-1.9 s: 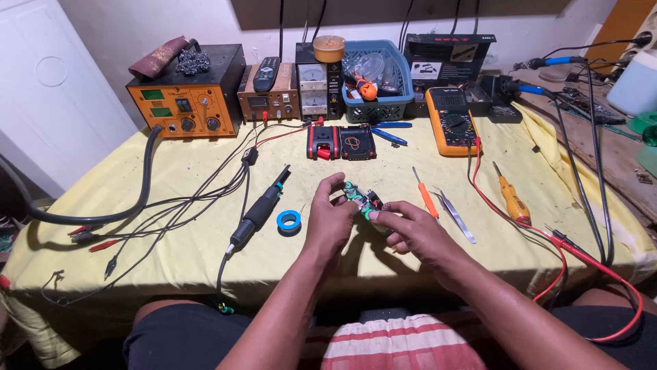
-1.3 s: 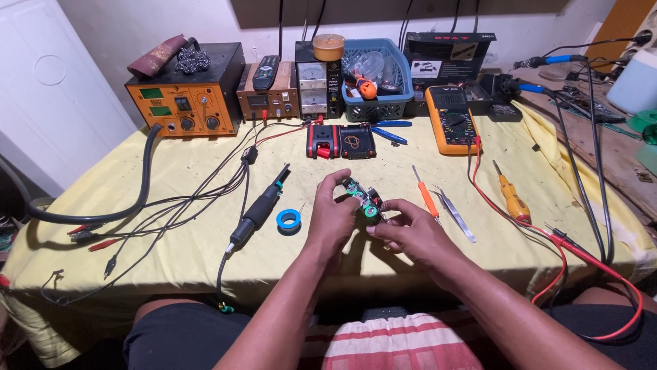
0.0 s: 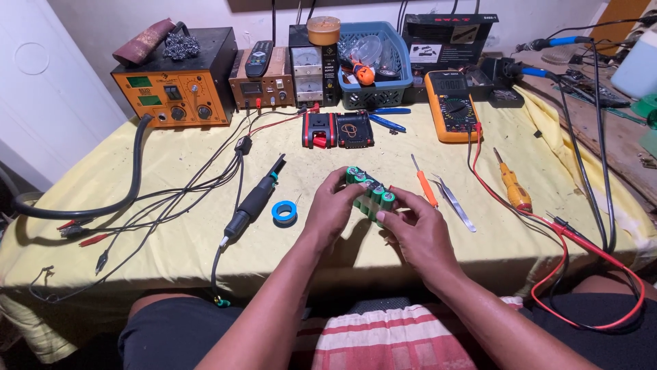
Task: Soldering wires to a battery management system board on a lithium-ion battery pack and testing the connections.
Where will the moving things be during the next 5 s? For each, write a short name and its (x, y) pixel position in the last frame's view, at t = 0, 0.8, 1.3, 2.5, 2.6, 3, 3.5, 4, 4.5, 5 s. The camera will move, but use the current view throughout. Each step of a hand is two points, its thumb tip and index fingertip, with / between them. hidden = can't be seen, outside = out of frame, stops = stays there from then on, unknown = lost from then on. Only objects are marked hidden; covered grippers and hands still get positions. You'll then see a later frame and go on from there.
blue solder wire spool: (284, 213) (284, 213) (284, 213) (284, 213) (291, 210) (304, 192) (306, 186) (312, 186) (312, 187) (294, 197)
left hand: (367, 187)/(354, 169) (361, 213)/(345, 203) (377, 216)/(352, 185) (306, 224)/(289, 189) (301, 226)/(286, 197) (313, 204)/(296, 178) (313, 198)/(297, 170) (326, 204)/(304, 172) (323, 197)/(308, 174) (281, 189)/(299, 181)
right hand: (377, 217)/(389, 196) (388, 200)/(385, 176) (397, 209)/(395, 184) (404, 219)/(398, 197) stops

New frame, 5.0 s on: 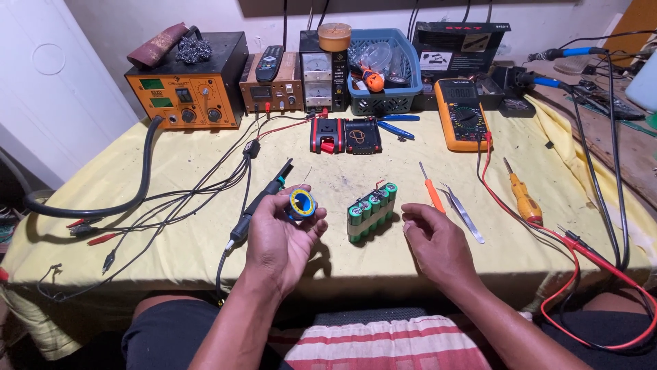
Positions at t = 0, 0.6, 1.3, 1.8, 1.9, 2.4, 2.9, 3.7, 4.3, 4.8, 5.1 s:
blue solder wire spool: (301, 203) (292, 205) (301, 206) (306, 208) (307, 209) (308, 210) (309, 209) (302, 208) (363, 179) (373, 179) (373, 182)
blue soldering iron with thick tip: (540, 80) (540, 80) (540, 80) (540, 80) (540, 80) (540, 80) (545, 83) (555, 156) (516, 192) (498, 189) (492, 187)
left hand: (289, 195)/(306, 187) (318, 193)/(316, 201) (323, 198)/(321, 215) (326, 203)/(323, 216) (326, 205)/(323, 218) (327, 206)/(324, 219) (328, 205)/(325, 217) (323, 198)/(319, 212) (377, 180)/(376, 188) (382, 182)/(379, 186) (384, 183)/(378, 188)
right hand: (409, 226)/(403, 208) (410, 227)/(402, 209) (498, 115)/(492, 113) (533, 94)/(534, 96) (532, 94)/(531, 92) (540, 91)/(540, 88) (569, 81)/(548, 90) (563, 143)/(535, 145) (492, 189)/(486, 179) (474, 188)/(470, 182) (466, 184)/(461, 182)

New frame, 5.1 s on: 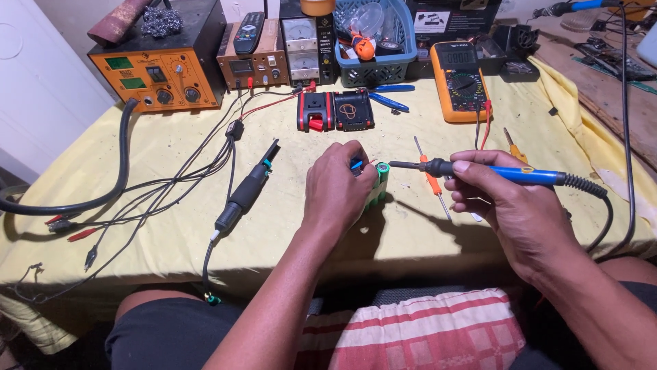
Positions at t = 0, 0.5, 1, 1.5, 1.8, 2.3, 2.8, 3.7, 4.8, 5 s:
blue solder wire spool: (356, 165) (357, 166) (356, 165) (357, 165) (357, 165) (359, 166) (333, 165) (335, 169) (340, 173) (341, 174)
blue soldering iron with thick tip: (483, 172) (472, 169) (470, 169) (468, 167) (468, 167) (469, 168) (469, 168) (469, 166) (468, 162) (465, 160)
left hand: (369, 165)/(364, 170) (369, 166)/(365, 172) (369, 165)/(365, 171) (369, 166)/(366, 172) (369, 166)/(366, 171) (371, 166)/(368, 171) (351, 158)/(349, 172) (350, 165)/(351, 175) (355, 168)/(355, 179) (357, 168)/(356, 178)
right hand: (457, 165)/(451, 162) (450, 166)/(446, 161) (448, 166)/(444, 160) (446, 165)/(443, 159) (446, 164)/(442, 159) (446, 165)/(443, 159) (447, 165)/(443, 159) (446, 165)/(443, 158) (449, 158)/(446, 155) (445, 157)/(443, 154)

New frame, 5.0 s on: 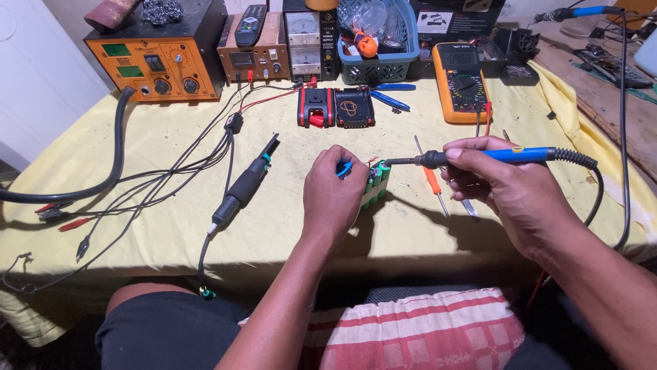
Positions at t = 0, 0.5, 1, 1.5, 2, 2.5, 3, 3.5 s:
blue solder wire spool: (344, 170) (343, 170) (343, 171) (348, 172) (348, 172) (347, 172) (348, 172) (304, 182)
blue soldering iron with thick tip: (473, 157) (475, 157) (476, 157) (476, 158) (473, 159) (471, 159) (479, 157) (595, 95)
left hand: (360, 164)/(359, 174) (358, 166)/(359, 175) (359, 165)/(360, 175) (359, 167)/(360, 174) (359, 166)/(360, 173) (359, 166)/(359, 173) (361, 167)/(360, 172) (318, 173)/(321, 182)
right hand: (449, 155)/(448, 152) (451, 154)/(450, 153) (451, 154)/(449, 153) (451, 156)/(449, 153) (448, 158)/(443, 156) (448, 159)/(444, 156) (454, 154)/(452, 152) (573, 88)/(591, 85)

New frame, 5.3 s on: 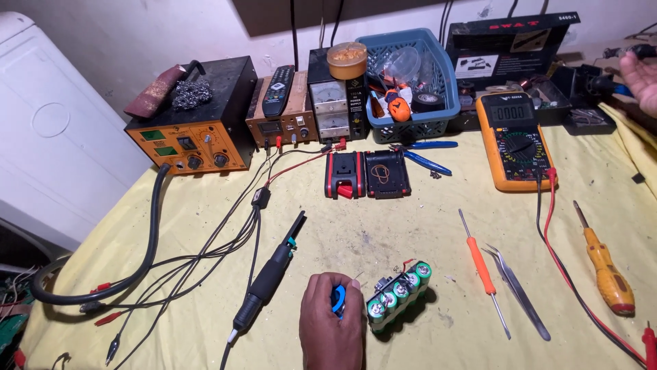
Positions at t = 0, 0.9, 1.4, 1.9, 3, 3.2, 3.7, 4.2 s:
blue solder wire spool: (338, 299) (307, 301) (381, 290) (390, 288) (398, 285) (398, 283) (401, 282) (341, 296)
left hand: (351, 285)/(353, 295) (327, 279)/(331, 287) (396, 285)/(397, 291) (403, 284)/(403, 284) (405, 281)/(405, 276) (405, 281)/(405, 273) (407, 279)/(406, 274) (357, 284)/(358, 283)

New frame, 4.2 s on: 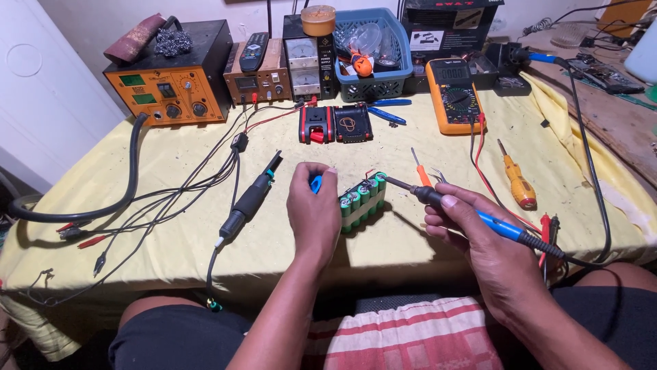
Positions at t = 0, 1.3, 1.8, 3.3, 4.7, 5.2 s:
blue solder wire spool: (316, 184) (323, 222) (321, 222) (326, 225) stops
left hand: (329, 171)/(330, 174) (355, 216)/(343, 198) (355, 217)/(312, 186) (355, 216)/(329, 202) (354, 217)/(334, 205) (354, 217)/(337, 208)

